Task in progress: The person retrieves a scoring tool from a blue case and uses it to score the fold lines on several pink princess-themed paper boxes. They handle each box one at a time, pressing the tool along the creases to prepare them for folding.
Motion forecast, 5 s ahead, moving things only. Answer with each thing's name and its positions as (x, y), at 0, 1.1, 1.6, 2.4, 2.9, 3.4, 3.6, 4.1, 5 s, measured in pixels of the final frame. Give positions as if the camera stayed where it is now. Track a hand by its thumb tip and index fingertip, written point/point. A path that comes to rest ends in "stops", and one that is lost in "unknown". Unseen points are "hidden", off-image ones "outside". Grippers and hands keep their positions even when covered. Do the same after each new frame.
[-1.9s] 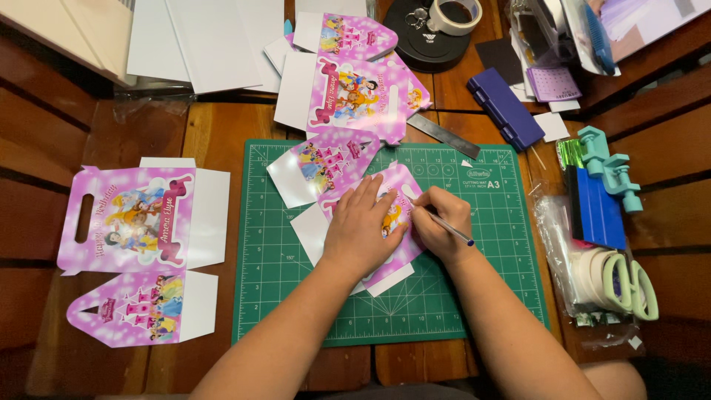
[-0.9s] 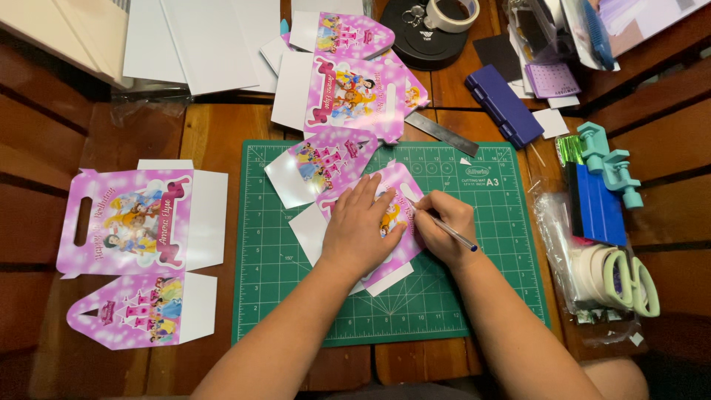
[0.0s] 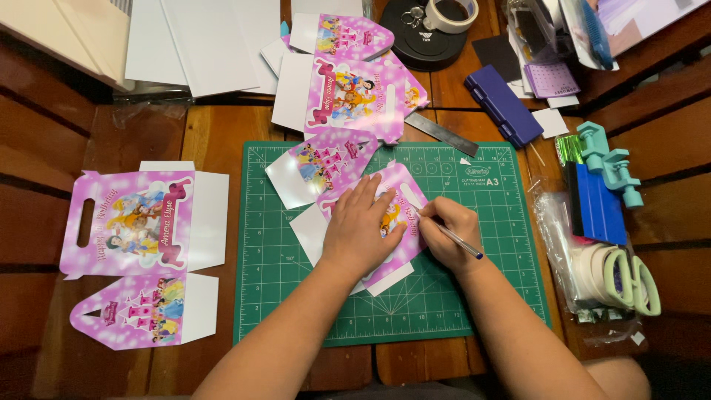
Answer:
silver craft knife with blue end: (452, 237) (459, 246) (462, 248) (466, 251) (467, 252) (488, 230) (482, 206) (451, 209) (450, 210)
right hand: (425, 217)/(421, 216) (427, 225)/(425, 223) (429, 227)/(427, 227) (434, 233)/(432, 231) (434, 233)/(435, 235) (449, 219)/(448, 218) (443, 200)/(441, 191) (424, 197)/(420, 191) (422, 199)/(422, 194)

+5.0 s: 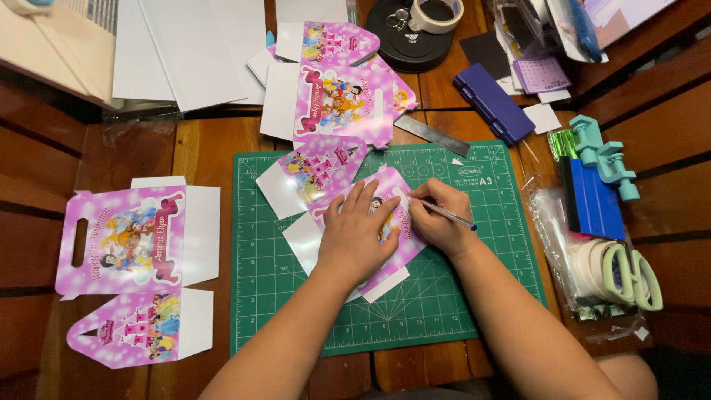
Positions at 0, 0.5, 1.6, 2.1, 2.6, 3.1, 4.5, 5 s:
silver craft knife with blue end: (443, 211) (443, 214) (446, 221) (447, 223) (450, 226) (452, 230) (459, 240) (459, 244)
right hand: (415, 201)/(414, 197) (417, 201)/(413, 199) (419, 205)/(416, 205) (420, 207)/(417, 207) (424, 211)/(420, 211) (424, 214)/(422, 215) (427, 221)/(428, 222) (430, 224)/(429, 226)

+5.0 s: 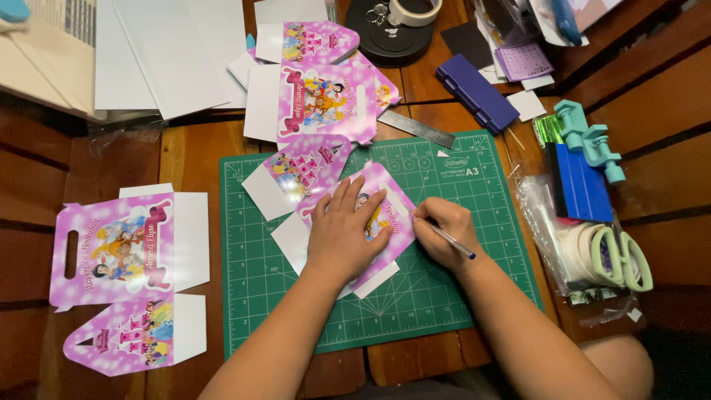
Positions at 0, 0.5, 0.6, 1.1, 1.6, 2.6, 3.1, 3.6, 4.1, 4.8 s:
silver craft knife with blue end: (447, 237) (451, 240) (451, 240) (453, 243) (458, 235) (437, 178) (433, 168) (443, 181) (450, 197) (448, 231)
pink princess paper box template: (330, 201) (330, 201) (330, 201) (330, 201) (330, 201) (334, 199) (334, 200) (333, 201) (324, 200) (343, 158)
left hand: (389, 229)/(383, 195) (390, 229)/(384, 194) (390, 229)/(384, 194) (390, 230)/(384, 193) (390, 229)/(383, 194) (373, 220)/(360, 182) (373, 221)/(361, 182) (373, 221)/(360, 183) (315, 242)/(280, 203) (278, 183)/(245, 142)
right hand: (417, 218)/(416, 220) (418, 221)/(420, 225) (419, 221)/(421, 225) (424, 224)/(424, 228) (426, 220)/(421, 217) (392, 191)/(395, 182) (380, 183)/(386, 170) (407, 211)/(409, 177) (398, 214)/(410, 194) (405, 221)/(429, 212)

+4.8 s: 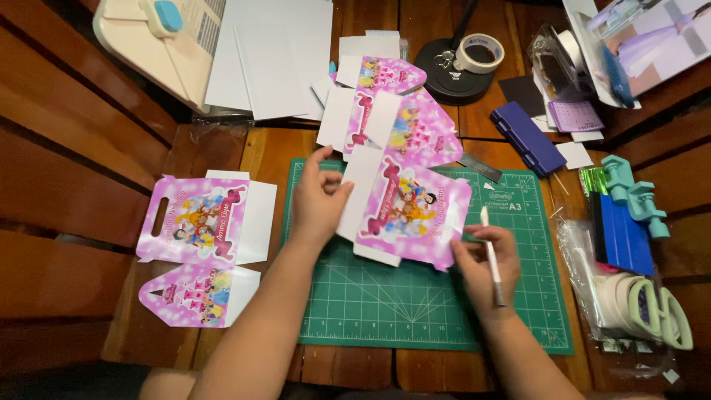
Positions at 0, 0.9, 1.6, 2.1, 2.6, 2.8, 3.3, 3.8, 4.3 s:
silver craft knife with blue end: (491, 256) (508, 252) (476, 260) (476, 261) (467, 269) (466, 270) (463, 269) (465, 270) (470, 271)
left hand: (346, 187)/(326, 148) (417, 258)/(425, 251) (421, 263)/(428, 249) stops
right hand: (451, 240)/(476, 235) (488, 225)/(475, 217) (449, 248)/(446, 239) (446, 244)/(445, 239) (438, 245)/(442, 243) (438, 245)/(441, 244) (440, 247)/(441, 245) (438, 247)/(443, 247) (441, 249)/(445, 249)

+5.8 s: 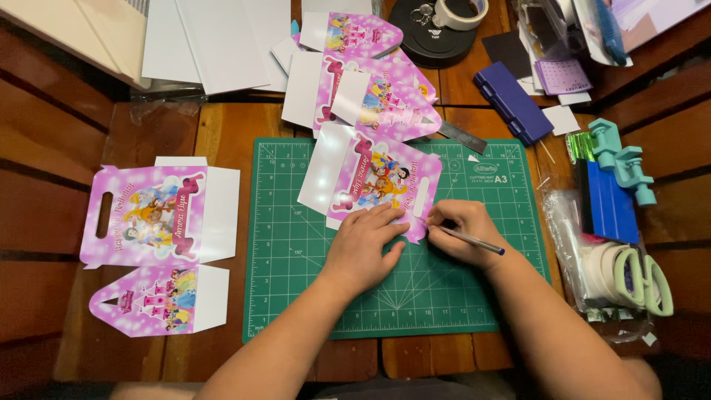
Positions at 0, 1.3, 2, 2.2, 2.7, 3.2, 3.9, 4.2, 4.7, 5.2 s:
silver craft knife with blue end: (465, 238) (469, 226) (456, 162) (468, 161) (495, 226) (457, 224) (449, 237) stops
left hand: (401, 247)/(408, 230) (401, 246)/(408, 230) (402, 246)/(407, 230) (397, 242)/(401, 228) (389, 232)/(387, 214) (390, 233)/(390, 219) stops
right hand: (431, 229)/(432, 229) (437, 227)/(438, 226) (424, 152)/(425, 145) (424, 162)/(428, 152) (464, 180)/(447, 185) (418, 224)/(412, 216) (413, 228)/(414, 223) stops

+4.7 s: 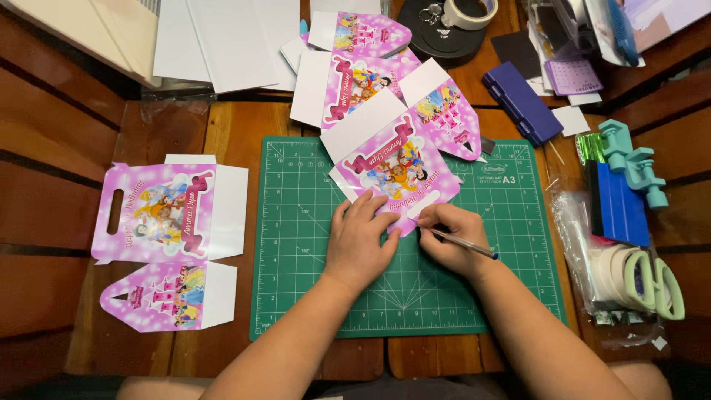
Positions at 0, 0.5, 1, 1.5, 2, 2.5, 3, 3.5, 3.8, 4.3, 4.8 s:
silver craft knife with blue end: (457, 240) (459, 237) (461, 234) (463, 230) (465, 228) (465, 219) (466, 216) (465, 217) (466, 216) stops

